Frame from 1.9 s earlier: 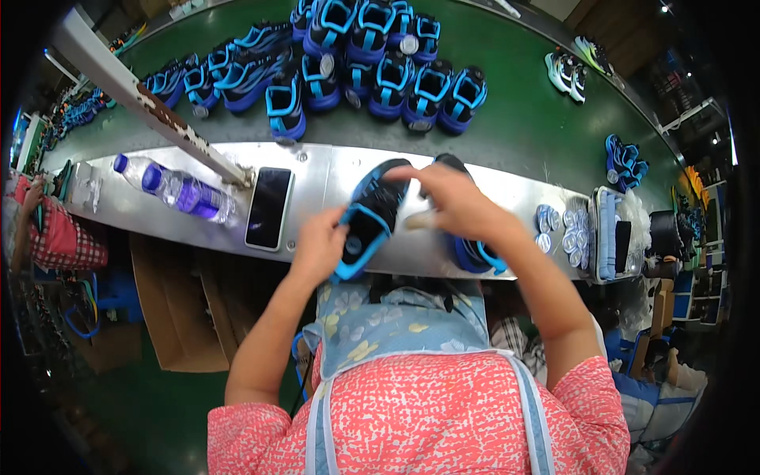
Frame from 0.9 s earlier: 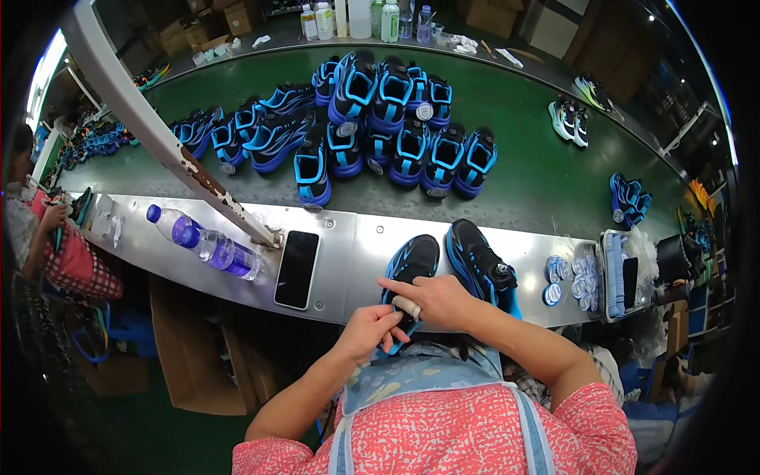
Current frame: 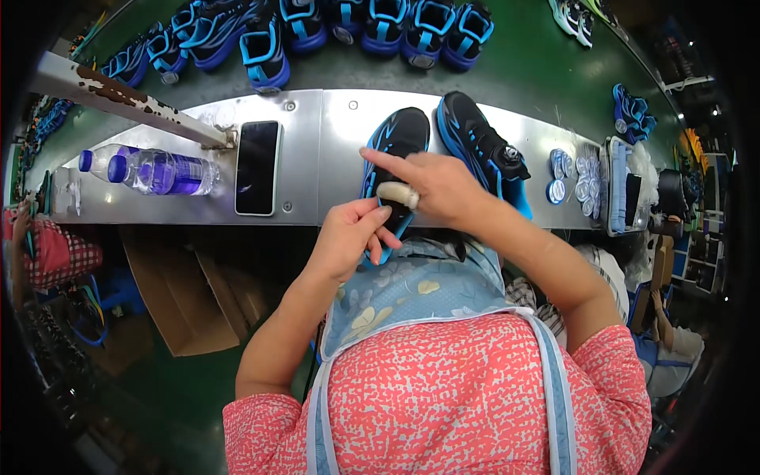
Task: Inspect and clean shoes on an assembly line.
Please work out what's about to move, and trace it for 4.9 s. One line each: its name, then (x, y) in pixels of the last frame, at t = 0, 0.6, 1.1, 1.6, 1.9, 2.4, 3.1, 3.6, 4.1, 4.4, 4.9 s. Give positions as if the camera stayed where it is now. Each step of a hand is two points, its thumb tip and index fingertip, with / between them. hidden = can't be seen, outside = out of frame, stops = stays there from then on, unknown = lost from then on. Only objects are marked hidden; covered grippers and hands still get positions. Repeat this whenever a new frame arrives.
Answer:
black and blue sneaker: (393, 172) (389, 173) (388, 173) (392, 174) (390, 176) (392, 178) (392, 174) (381, 129) (514, 16) (500, 28) (500, 28)
black and blue sneaker: (483, 151) (483, 151) (483, 151) (483, 151) (483, 151) (483, 151) (483, 151) (429, 167) (547, 51) (529, 56) (532, 57)
left hand: (387, 207)/(395, 218) (385, 210)/(397, 221) (384, 212)/(400, 223) (383, 200)/(394, 219) (381, 199)/(391, 218) (380, 200)/(392, 214) (407, 234)/(392, 192) (403, 185)/(408, 140) (532, 47)/(537, 19) (517, 48)/(525, 27) (523, 50)/(524, 29)
right hand: (396, 193)/(367, 154) (396, 204)/(367, 163) (402, 200)/(378, 147) (401, 210)/(368, 183) (403, 210)/(389, 155) (408, 207)/(395, 173) (518, 141)/(507, 133) (475, 141)/(464, 117) (639, 80)/(635, 77) (632, 109)/(642, 107) (625, 103)/(629, 107)

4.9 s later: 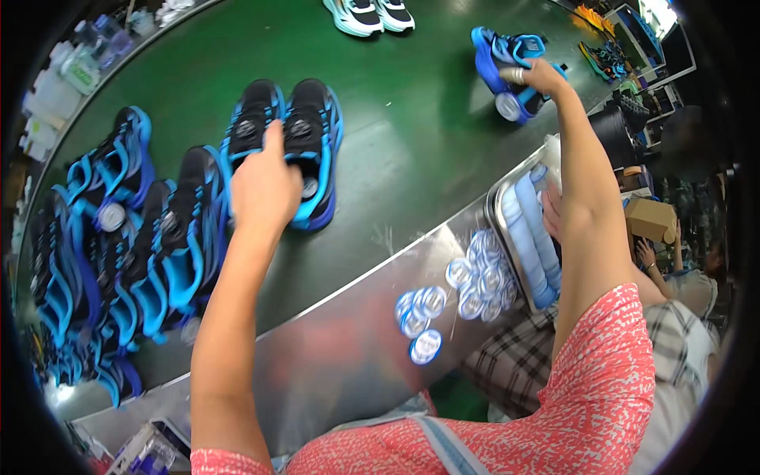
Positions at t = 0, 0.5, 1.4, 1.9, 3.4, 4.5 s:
black and blue sneaker: (252, 140) (244, 168) (230, 251) stops
black and blue sneaker: (312, 151) (310, 160) (304, 180) stops
black and blue sneaker: (495, 69) (157, 382) (211, 429) stops
black and blue sneaker: (528, 59) (194, 346) (265, 440) (278, 450) (276, 474) (271, 466)
left hand: (285, 167)/(271, 123) (180, 472)/(199, 399) (274, 456)/(273, 454) (283, 458)/(289, 460) (298, 465)/(305, 470) (320, 456)/(259, 436)
right hand: (502, 77)/(510, 72) (292, 445)/(268, 416) (295, 442)/(260, 447) (285, 457)/(252, 448) (288, 466)/(250, 462) (289, 463)/(278, 447)

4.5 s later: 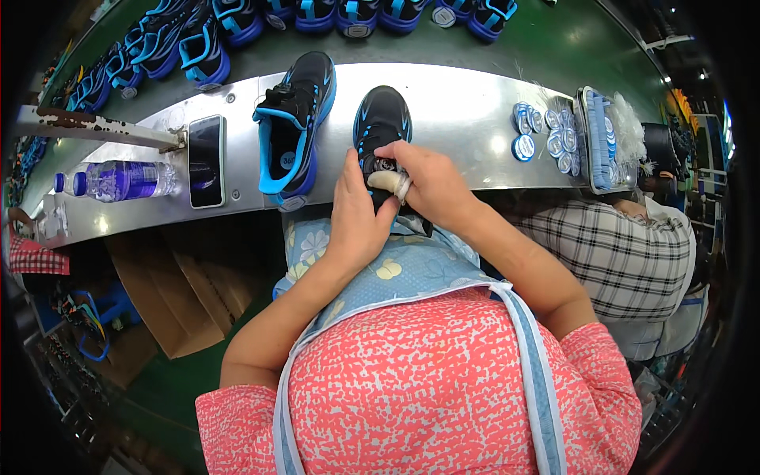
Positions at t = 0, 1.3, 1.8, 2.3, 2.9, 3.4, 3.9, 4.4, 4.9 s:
black and blue sneaker: (294, 127) (294, 127) (303, 129) (349, 162) (348, 152) stops
black and blue sneaker: (382, 148) (383, 159) (429, 117) stops
left hand: (407, 203)/(351, 153) (405, 202)/(359, 137) (274, 150)/(274, 132) (309, 163)/(311, 159) (350, 200)/(358, 210) (351, 203)/(360, 208) (350, 197)/(359, 204) stops
right hand: (379, 182)/(382, 154) (398, 182)/(394, 139) (499, 148)/(471, 96) (372, 185)/(338, 158) (352, 184)/(314, 156) (360, 177)/(317, 142) (358, 174)/(317, 142) (348, 184)/(317, 150) (353, 176)/(329, 132)

